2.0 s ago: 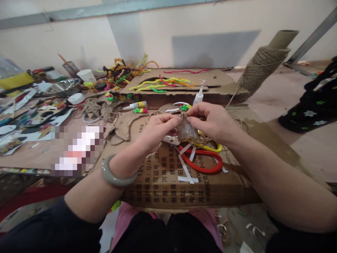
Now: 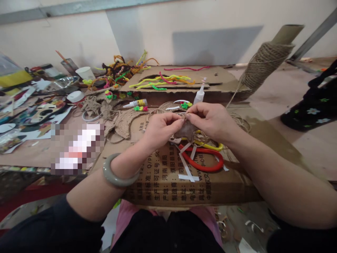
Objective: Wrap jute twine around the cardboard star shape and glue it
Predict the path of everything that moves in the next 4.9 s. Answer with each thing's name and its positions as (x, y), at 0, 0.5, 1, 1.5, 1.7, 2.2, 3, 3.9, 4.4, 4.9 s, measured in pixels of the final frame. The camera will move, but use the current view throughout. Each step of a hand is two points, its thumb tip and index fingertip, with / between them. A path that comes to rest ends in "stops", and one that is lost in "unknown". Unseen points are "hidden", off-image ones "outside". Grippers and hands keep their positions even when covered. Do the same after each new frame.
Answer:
left hand: (186, 121)/(185, 124) (184, 117)/(181, 120) (184, 115)/(180, 120) (186, 115)/(183, 118) (186, 115)/(182, 120) (187, 112)/(182, 122) (187, 121)/(182, 123) (185, 114)/(184, 114) (185, 113)/(183, 114) (183, 119)/(179, 122)
right hand: (186, 116)/(186, 120) (188, 111)/(189, 116) (188, 111)/(190, 116) (191, 108)/(192, 113) (190, 109)/(191, 114) (191, 107)/(192, 112) (191, 107)/(192, 112) (189, 108)/(191, 114) (188, 109)/(190, 114) (187, 109)/(183, 118)

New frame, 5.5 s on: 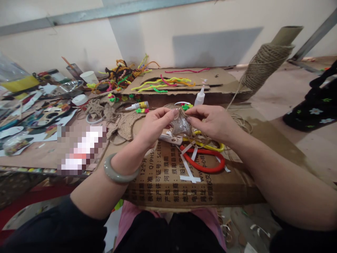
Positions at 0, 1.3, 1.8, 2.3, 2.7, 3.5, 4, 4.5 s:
left hand: (182, 111)/(176, 118) (179, 127)/(178, 126) (176, 125)/(175, 123) (178, 124)/(179, 120) (180, 123)/(179, 117) (178, 113)/(175, 115) (181, 113)/(177, 116) (181, 116)/(177, 116)
right hand: (187, 120)/(180, 118) (186, 119)/(183, 118) (188, 118)/(184, 118) (190, 115)/(186, 117) (186, 115)/(184, 120) (183, 117)/(182, 115) (187, 116)/(183, 115) (185, 119)/(181, 111)

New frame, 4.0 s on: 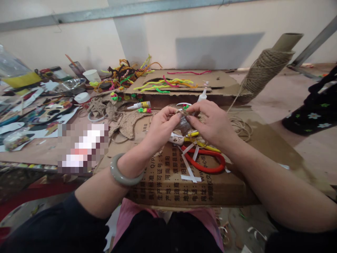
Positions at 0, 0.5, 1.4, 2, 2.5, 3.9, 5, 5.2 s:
twine-edged star shape: (183, 124) (183, 127) (184, 130) (174, 122) (154, 104) (179, 123) (182, 128) (182, 128)
jute twine strand: (241, 129) (241, 128) (241, 127) (231, 133) (252, 104) (260, 126) (256, 129) (256, 130)
left hand: (184, 113)/(180, 117) (183, 116)/(180, 116) (184, 123)/(182, 124) (171, 115)/(169, 115) (148, 98)/(144, 100) (177, 118)/(175, 118) (183, 117)/(180, 124) (182, 114)/(178, 125)
right hand: (190, 117)/(185, 116) (187, 119)/(184, 111) (187, 121)/(182, 116) (197, 116)/(195, 118) (309, 64)/(283, 71) (184, 112)/(182, 115) (182, 116)/(180, 119) (183, 116)/(181, 119)

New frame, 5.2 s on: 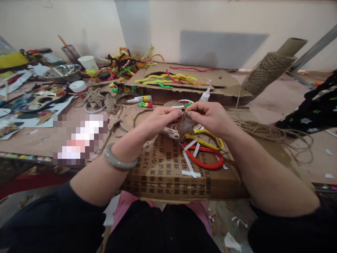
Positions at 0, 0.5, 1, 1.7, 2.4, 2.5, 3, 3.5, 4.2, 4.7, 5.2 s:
twine-edged star shape: (185, 125) (192, 112) (189, 112) (187, 114) (186, 117) (186, 117) (187, 113) (185, 117) (184, 121) (181, 128) (178, 130)
left hand: (186, 111)/(181, 121) (186, 115)/(184, 113) (183, 114)/(182, 114) (181, 114)/(179, 115) (183, 108)/(177, 115) (183, 107)/(178, 114) (181, 115)/(179, 118) (181, 111)/(175, 116) (184, 115)/(180, 116) (185, 119)/(181, 121) (185, 119)/(182, 122)
right hand: (187, 113)/(185, 115) (196, 99)/(194, 101) (195, 102)/(195, 102) (194, 105)/(194, 105) (193, 107)/(193, 108) (194, 107)/(194, 107) (195, 105)/(196, 105) (193, 107)/(194, 108) (191, 111)/(190, 112) (188, 117)/(186, 117) (186, 119)/(184, 120)

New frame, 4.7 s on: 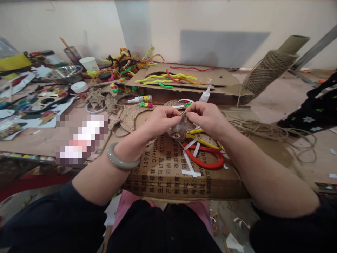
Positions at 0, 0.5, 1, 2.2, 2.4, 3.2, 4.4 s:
twine-edged star shape: (181, 127) (178, 129) (186, 119) (185, 116) (185, 117) (187, 115) (185, 117)
jute twine strand: (259, 129) (259, 129) (262, 130) (264, 130) (263, 130) (263, 130) (252, 129)
left hand: (185, 118)/(181, 120) (185, 119)/(182, 121) (178, 100)/(178, 111) (179, 115)/(175, 116) (178, 115)/(175, 117) (180, 111)/(178, 112) (172, 115)/(173, 117)
right hand: (188, 116)/(186, 117) (186, 118)/(184, 119) (193, 110)/(192, 111) (194, 108)/(194, 108) (195, 108)/(194, 109) (196, 107)/(195, 107) (194, 109)/(192, 110)

